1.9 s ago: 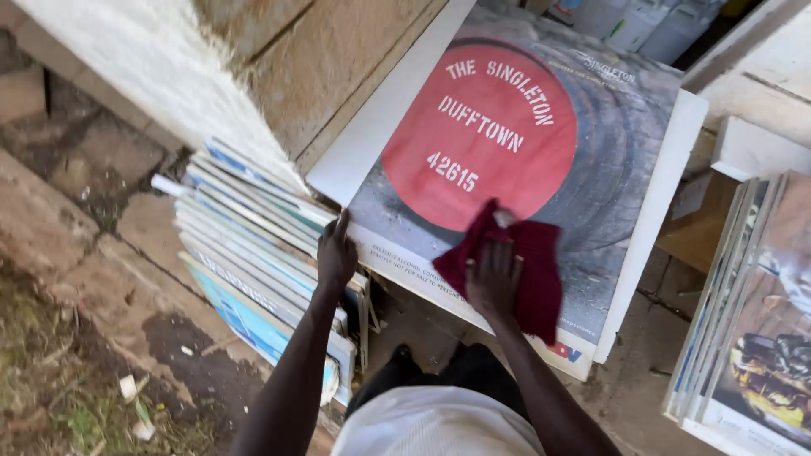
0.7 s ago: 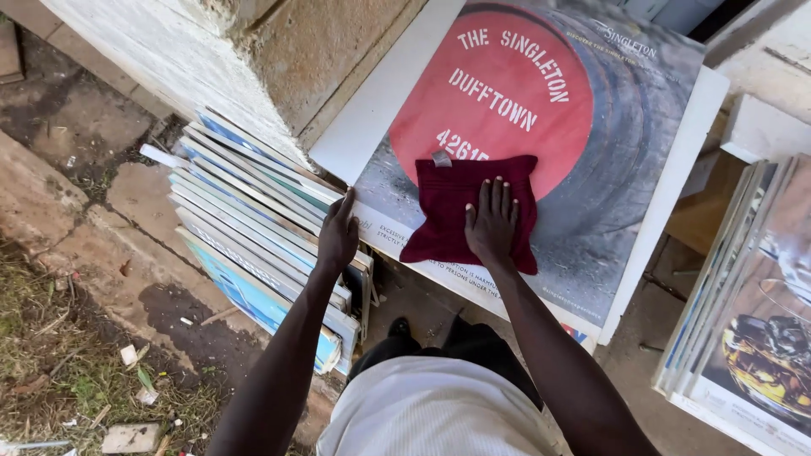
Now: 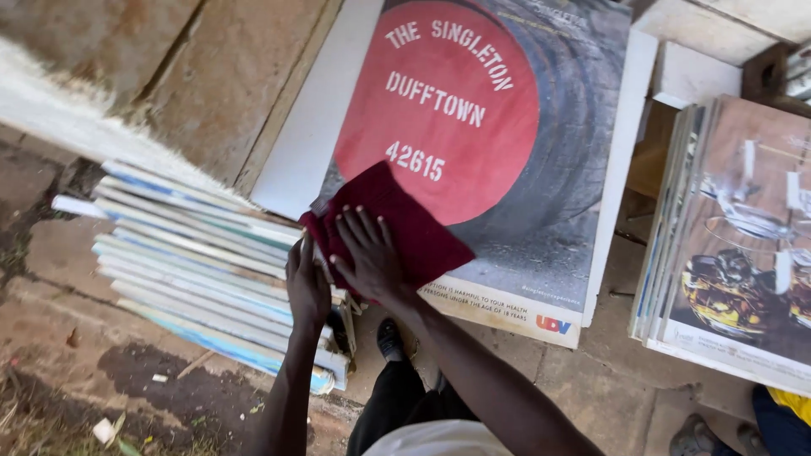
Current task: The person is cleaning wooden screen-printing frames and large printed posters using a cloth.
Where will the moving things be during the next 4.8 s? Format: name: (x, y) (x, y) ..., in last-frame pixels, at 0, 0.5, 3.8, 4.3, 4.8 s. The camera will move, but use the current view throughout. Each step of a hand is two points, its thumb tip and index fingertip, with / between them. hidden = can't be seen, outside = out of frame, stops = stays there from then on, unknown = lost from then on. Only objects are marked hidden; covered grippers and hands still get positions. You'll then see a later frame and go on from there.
maroon cloth: (387, 233) (557, 197) (536, 10) (565, 148) (555, 216)
right hand: (333, 257)/(337, 218) (550, 196)/(572, 171) outside (539, 156)/(562, 124) (537, 227)/(553, 196)

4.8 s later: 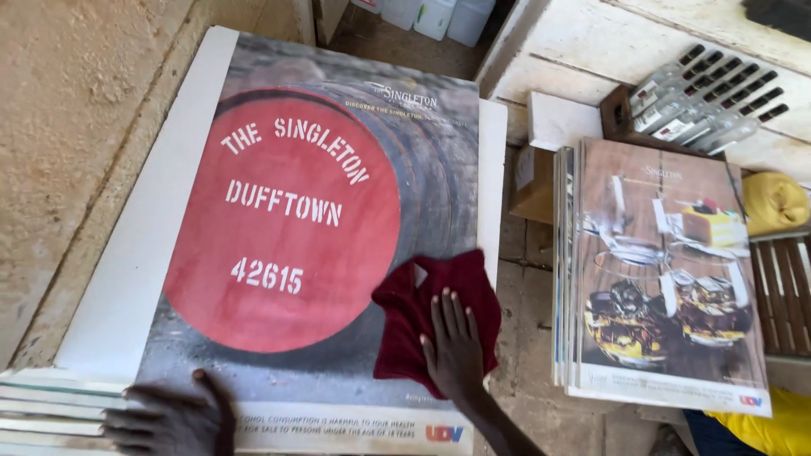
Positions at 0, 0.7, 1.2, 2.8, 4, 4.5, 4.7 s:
maroon cloth: (437, 319) (191, 386) (378, 402) (586, 417) outside (544, 254) (518, 234)
left hand: (195, 368)/(124, 394) (89, 411)/(128, 393) (140, 396)/(154, 381) outside unknown
right hand: (421, 334)/(433, 298) (153, 453)/(134, 404) (397, 451)/(390, 405) (589, 388)/(571, 364) outside (497, 310)/(479, 224) (502, 232)/(484, 145)

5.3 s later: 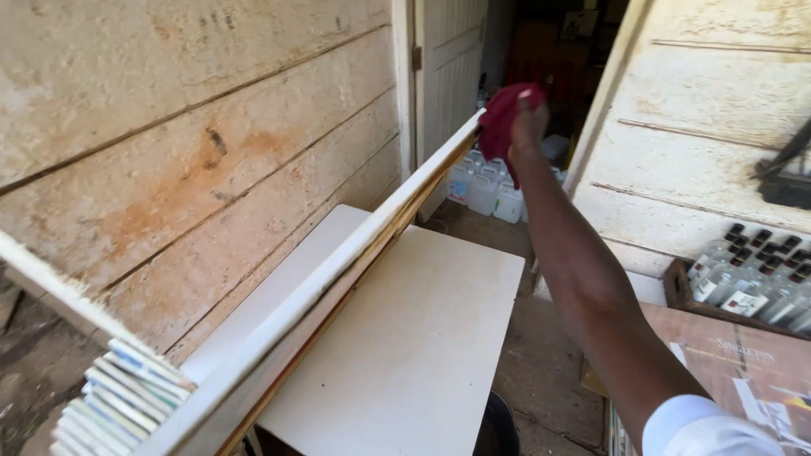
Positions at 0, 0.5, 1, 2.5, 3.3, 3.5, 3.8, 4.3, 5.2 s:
maroon cloth: (509, 123) (412, 127) (312, 309) (235, 273) (429, 423) outside (536, 449) (454, 379) (338, 404)
wood-framed Singleton poster with red barrel print: (342, 289) (337, 280) (350, 269) (298, 253) (283, 271) (285, 300) (347, 337) (378, 337) (373, 312)
left hand: (87, 401)/(36, 378) (220, 376)/(226, 384) (234, 376)/(237, 381) (92, 332)/(129, 350) (148, 411)/(187, 411) (152, 419)/(174, 428) (204, 453)/(220, 454) outside (341, 380)/(334, 389)
right hand: (516, 94)/(516, 92) (421, 90)/(413, 91) (292, 278)/(264, 259) (207, 239)/(212, 229) (431, 383)/(437, 372) (520, 418)/(525, 410) (547, 412)/(550, 403) (478, 352)/(467, 348) (335, 418)/(358, 392)

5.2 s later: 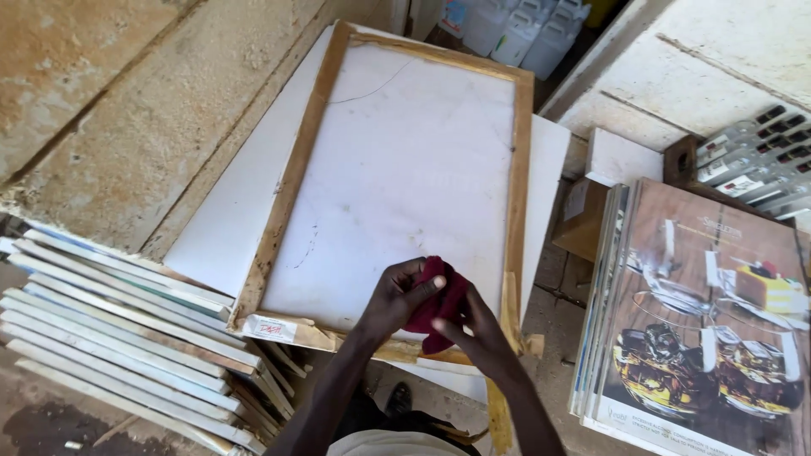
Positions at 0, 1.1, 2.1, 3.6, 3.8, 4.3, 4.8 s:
maroon cloth: (437, 301) (407, 246) (399, 233) (424, 118) (405, 109) (430, 102) (366, 143)
left hand: (444, 280)/(436, 289) (365, 214)/(355, 186) (353, 171)/(348, 169) (346, 206)/(343, 180) stops
right hand: (440, 318)/(444, 283) (463, 241)/(470, 222) (445, 193)/(448, 190) (404, 97)/(418, 77) (365, 114)/(367, 89) (410, 92)/(430, 75) (353, 149)/(351, 126)

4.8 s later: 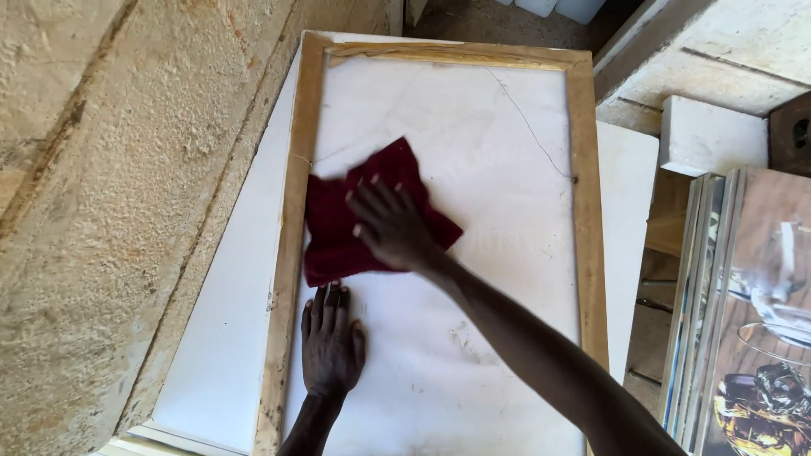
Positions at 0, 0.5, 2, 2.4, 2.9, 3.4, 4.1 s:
maroon cloth: (374, 213) (482, 117) (524, 290) (517, 241) (522, 385) (428, 416) (419, 417)
right hand: (358, 225)/(350, 193) (466, 113)/(493, 83) (496, 313)/(545, 293) (510, 223)/(544, 203) (493, 415)/(543, 394) outside/(411, 420) (431, 454)/(421, 434)

